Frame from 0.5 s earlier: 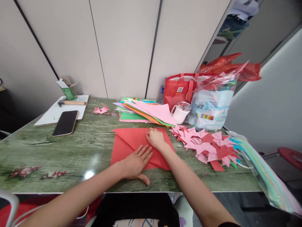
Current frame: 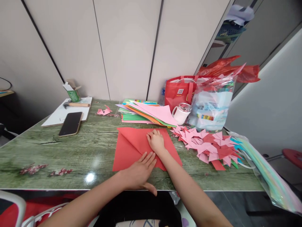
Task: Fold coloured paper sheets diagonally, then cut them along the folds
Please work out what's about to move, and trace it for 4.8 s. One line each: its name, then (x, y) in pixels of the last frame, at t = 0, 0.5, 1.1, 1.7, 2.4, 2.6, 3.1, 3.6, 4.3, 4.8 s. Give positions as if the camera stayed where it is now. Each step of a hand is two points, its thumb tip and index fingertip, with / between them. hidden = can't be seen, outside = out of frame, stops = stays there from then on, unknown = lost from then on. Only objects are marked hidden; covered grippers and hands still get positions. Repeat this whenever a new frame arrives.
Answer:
red paper sheet: (145, 142) (147, 144) (146, 143) (146, 144) (150, 142) (150, 143) (161, 113) (166, 111) (160, 113) (160, 113)
red paper sheet: (126, 154) (126, 154) (126, 154) (126, 154) (126, 154) (126, 154) (126, 154) (126, 154) (141, 144) (144, 145)
left hand: (158, 196)/(158, 162) (127, 152)/(126, 138) (122, 143)/(116, 132) (151, 192)/(153, 157) (128, 131)/(129, 131) (119, 134)/(120, 135) (118, 134)/(117, 133) (119, 139)/(123, 130) (119, 135)/(123, 130) (119, 131)/(123, 129)
right hand: (148, 135)/(148, 135) (148, 135)/(148, 135) (148, 135)/(148, 136) (148, 135)/(148, 135) (142, 146)/(143, 141) (141, 158)/(137, 152) (164, 103)/(158, 101) (151, 114)/(148, 112) (124, 175)/(121, 171) (139, 141)/(138, 145)

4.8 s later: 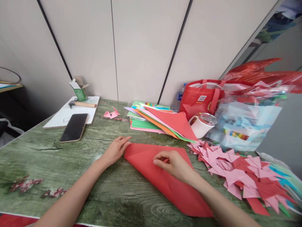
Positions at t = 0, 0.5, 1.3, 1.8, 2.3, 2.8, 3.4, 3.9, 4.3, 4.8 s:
red paper sheet: (165, 173) (166, 156) (160, 144) stops
left hand: (129, 142)/(133, 138) (138, 162)/(146, 157) (136, 158)/(143, 151) (138, 156)/(143, 150) (135, 157)/(143, 150) stops
right hand: (155, 161)/(152, 165) (162, 155)/(159, 155) (165, 151)/(162, 149) (166, 151)/(163, 149) (167, 150)/(163, 148) (167, 149)/(163, 147) stops

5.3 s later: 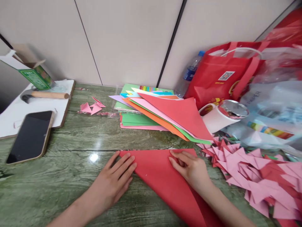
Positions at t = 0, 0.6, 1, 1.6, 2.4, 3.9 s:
red paper sheet: (170, 180) (182, 189) (183, 189) (173, 184) (170, 178) (177, 192)
left hand: (131, 176)/(138, 166) (180, 221)/(169, 175) outside/(176, 194) outside (138, 190)/(136, 163) (132, 152)/(129, 146)
right hand: (172, 158)/(170, 154) (169, 159)/(169, 153) (169, 159)/(171, 152) (167, 158)/(171, 153) (168, 158)/(171, 152) (161, 199)/(159, 181)

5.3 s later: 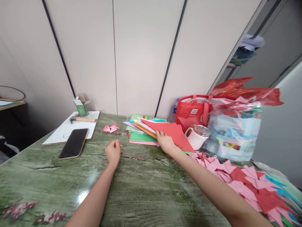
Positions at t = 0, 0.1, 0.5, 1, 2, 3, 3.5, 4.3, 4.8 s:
red paper sheet: (174, 134) (173, 134) (173, 134) (172, 134) (153, 171) (157, 173) (157, 173) (153, 169) (158, 163)
stack of folded coloured sheets: (158, 131) (158, 131) (154, 124) (157, 130) (138, 173) (142, 181) stops
black-handled scissors: hidden hidden hidden hidden (162, 130) (159, 127) (184, 127) (178, 171) (183, 168)
left hand: (120, 141)/(119, 142) (120, 140)/(120, 141) (120, 140)/(120, 139) (122, 139)/(123, 138) (112, 137)/(116, 137) (88, 134)/(72, 130) (129, 139)/(127, 134) (135, 164)/(132, 163) (154, 162)/(153, 162)
right hand: (161, 139)/(157, 133) (161, 139)/(156, 132) (161, 130)/(159, 127) (158, 139)/(157, 134) (146, 225)/(129, 190) (159, 130)/(159, 127) (184, 127)/(179, 124) (173, 168)/(168, 164) (177, 165)/(173, 160)

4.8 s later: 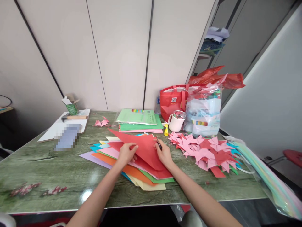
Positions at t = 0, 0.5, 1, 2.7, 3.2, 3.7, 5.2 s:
red paper sheet: (144, 147) (137, 116) (148, 130) (131, 111) (137, 107) (139, 110) (141, 112)
black-handled scissors: (158, 143) (155, 136) (154, 138) hidden (141, 124) (143, 119) (143, 119)
left hand: (138, 144)/(137, 145) (125, 118)/(121, 113) (144, 133)/(140, 125) (130, 114)/(126, 106) (135, 111)/(129, 101) (139, 115)/(130, 104) (139, 117)/(133, 106)
right hand: (156, 144)/(154, 141) (151, 134)/(153, 137) (147, 137)/(151, 139) unknown

